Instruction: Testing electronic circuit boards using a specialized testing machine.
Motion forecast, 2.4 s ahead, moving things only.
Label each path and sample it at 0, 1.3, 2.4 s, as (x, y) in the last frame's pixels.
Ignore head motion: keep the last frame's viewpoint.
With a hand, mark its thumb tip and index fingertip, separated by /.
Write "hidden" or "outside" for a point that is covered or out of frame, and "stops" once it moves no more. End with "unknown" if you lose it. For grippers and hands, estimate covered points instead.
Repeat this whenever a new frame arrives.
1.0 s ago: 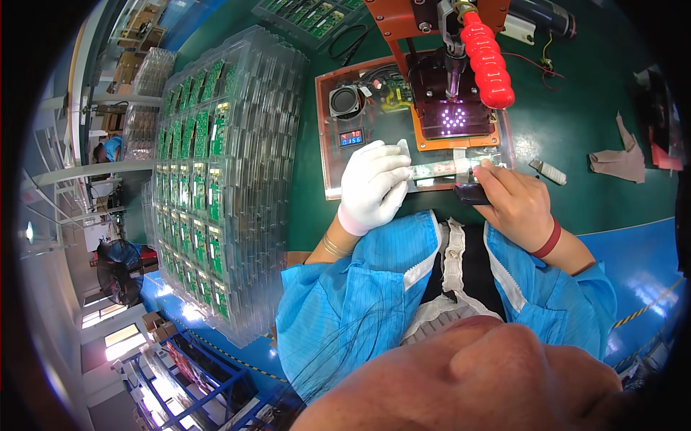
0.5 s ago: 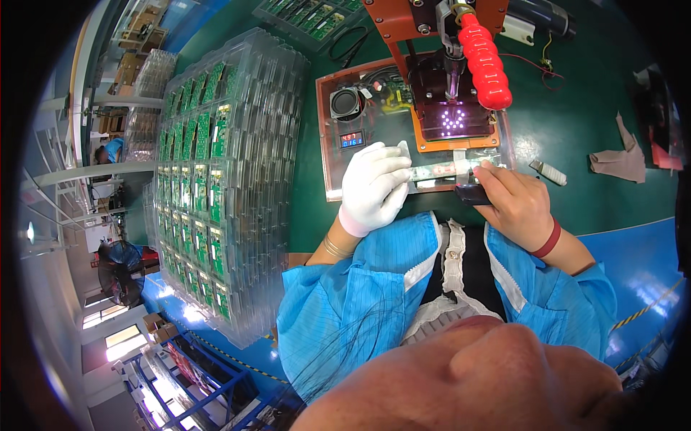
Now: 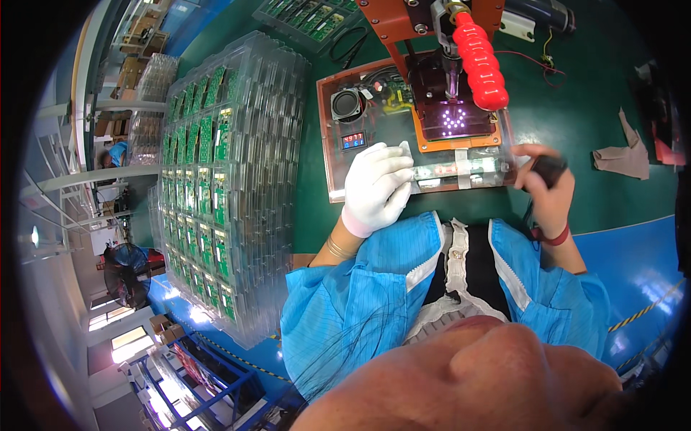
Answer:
black handheld remote-like device: (548, 169) (544, 155) (554, 157)
right hand: (518, 177)/(520, 148) (560, 131)/(525, 131) (569, 135)/(542, 146)

